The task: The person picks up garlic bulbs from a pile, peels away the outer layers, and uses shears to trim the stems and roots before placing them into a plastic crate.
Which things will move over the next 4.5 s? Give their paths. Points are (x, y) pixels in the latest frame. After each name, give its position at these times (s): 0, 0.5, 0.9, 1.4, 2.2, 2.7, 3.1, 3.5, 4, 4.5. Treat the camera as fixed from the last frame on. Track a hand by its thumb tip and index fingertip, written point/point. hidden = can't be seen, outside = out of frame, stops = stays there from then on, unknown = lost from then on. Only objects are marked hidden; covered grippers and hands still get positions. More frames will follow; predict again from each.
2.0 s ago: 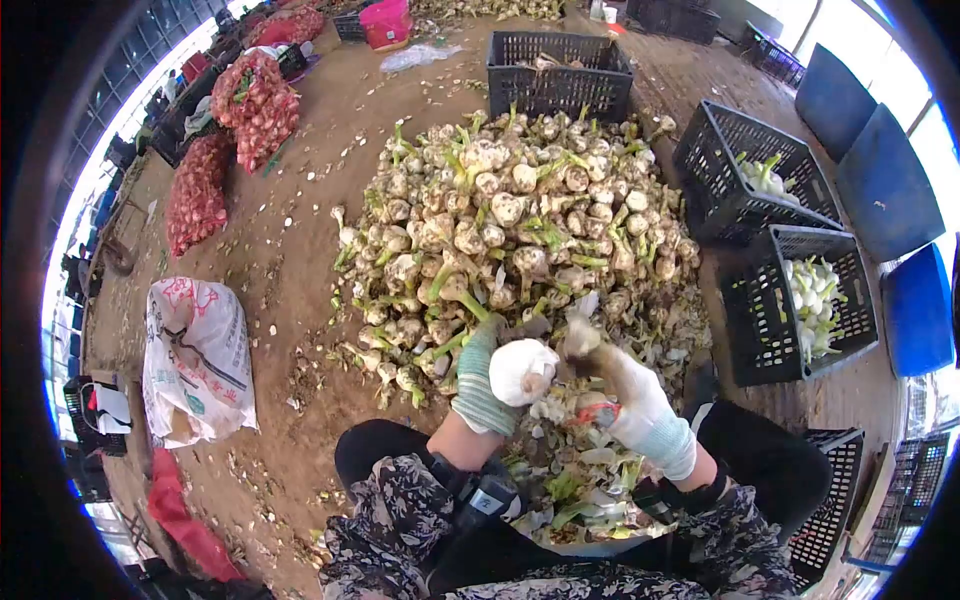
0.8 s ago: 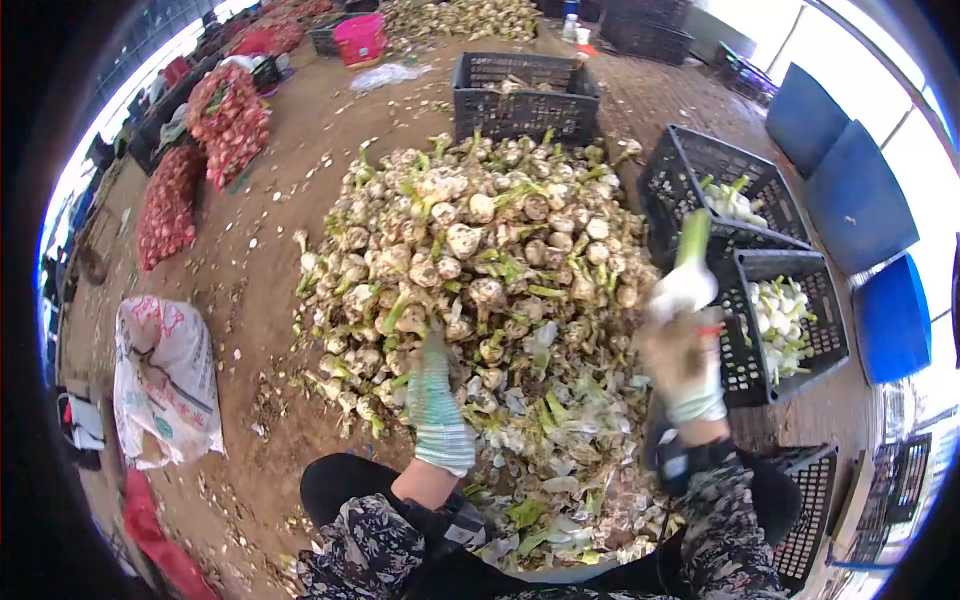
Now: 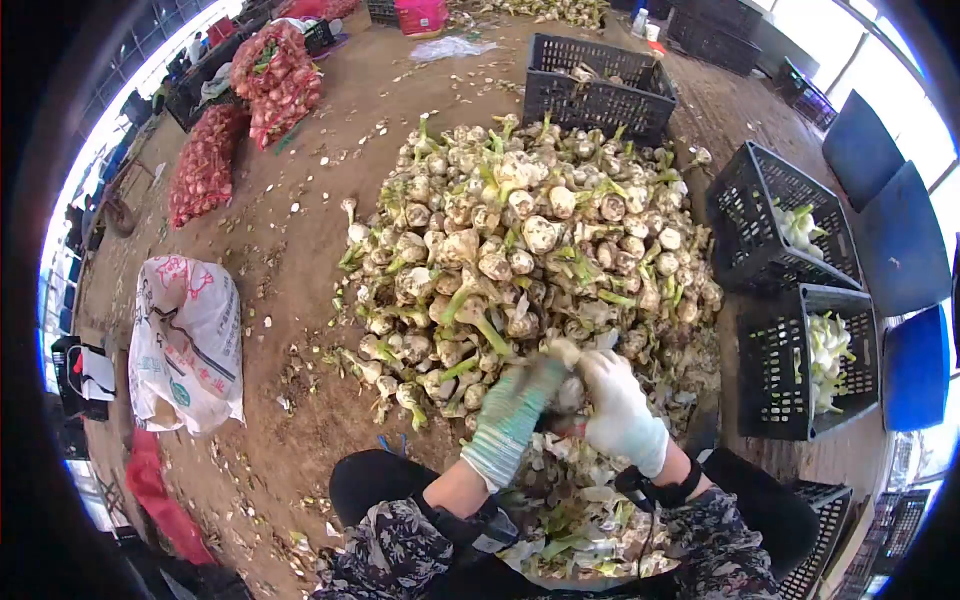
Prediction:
garlic bulb with short green stem: (564, 388) (577, 407) (598, 421) (597, 416) (610, 416) (600, 442) (607, 451) (606, 442) (603, 439) (579, 433)
small red-handled shears: (571, 427) (669, 404) (636, 416) (644, 430) (666, 435) (631, 428) (658, 449) (659, 443) (646, 460) (610, 471)
left hand: (542, 368)/(541, 357) (561, 394)/(573, 372) (620, 452)/(593, 373) (623, 454)/(583, 364) (602, 418)/(582, 364) (620, 485)/(615, 408) (615, 499)/(622, 404) (615, 490)/(616, 404) (614, 474)/(610, 390) (569, 395)/(579, 367)
right hand: (565, 419)/(566, 356) (656, 411)/(641, 386) (622, 419)/(623, 383) (628, 434)/(628, 392) (661, 426)/(654, 404) (631, 432)/(635, 407) (645, 443)/(632, 413) (646, 442)/(641, 431) (636, 450)/(636, 426) (612, 442)/(617, 411)

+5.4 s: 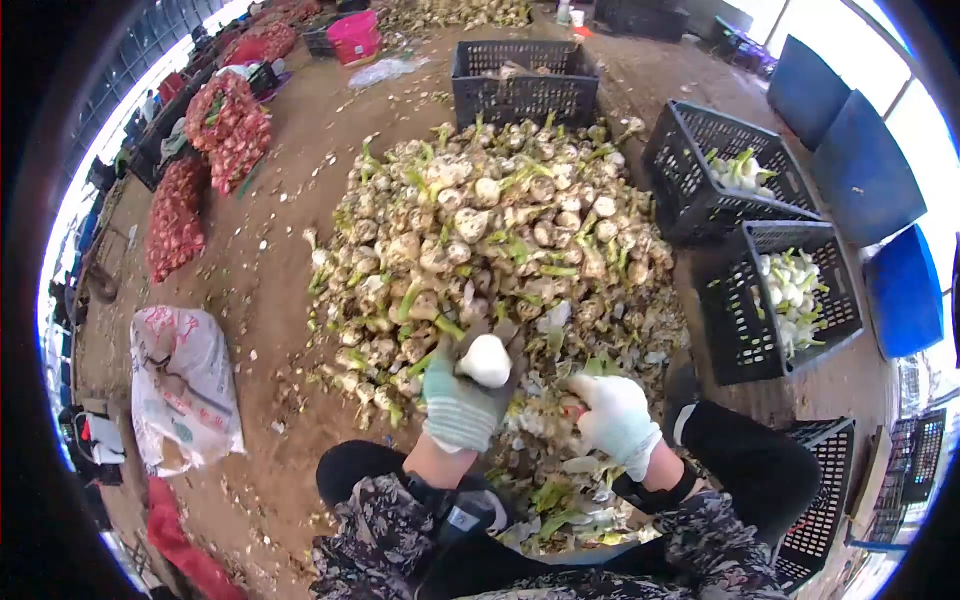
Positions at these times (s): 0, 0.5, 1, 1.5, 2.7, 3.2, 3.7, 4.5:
garlic bulb with short green stem: (485, 360) (570, 377) hidden hidden hidden hidden hidden hidden
garlic bulb with long green stem: hidden hidden hidden (493, 284) (530, 370) (533, 371) (516, 366) (527, 394)
small red-handled shears: (571, 409) (574, 386) (512, 258) (495, 329) (571, 377) (574, 377) (569, 397) (592, 431)
left hand: (442, 334)/(482, 322) (525, 358)/(502, 331) (487, 340)/(473, 333) (464, 326)/(472, 321) (548, 408)/(508, 329) (552, 405)/(514, 329) (518, 366)/(503, 329) (547, 429)/(536, 354)
right hand: (556, 426)/(552, 400) (574, 374)/(568, 348) (515, 250)/(529, 210) (486, 314)/(505, 254) (556, 389)/(558, 361) (561, 376)/(559, 349) (560, 381)/(565, 352) (589, 397)/(588, 382)

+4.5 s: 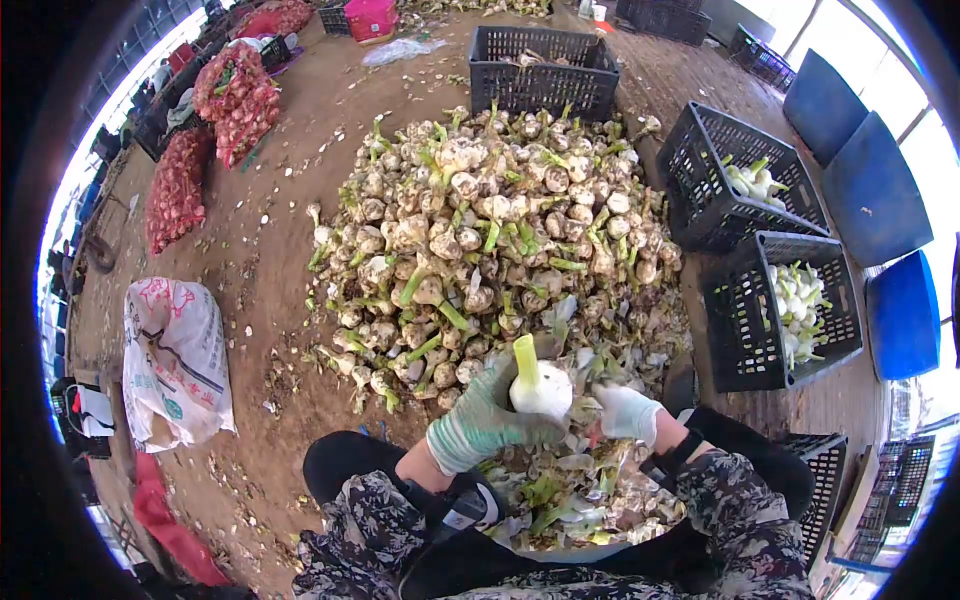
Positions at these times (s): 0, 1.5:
small red-handled shears: (594, 430) (579, 386)
left hand: (559, 429)/(550, 350) (524, 351)/(539, 338)
right hand: (593, 395)/(593, 380) (577, 377)/(561, 357)

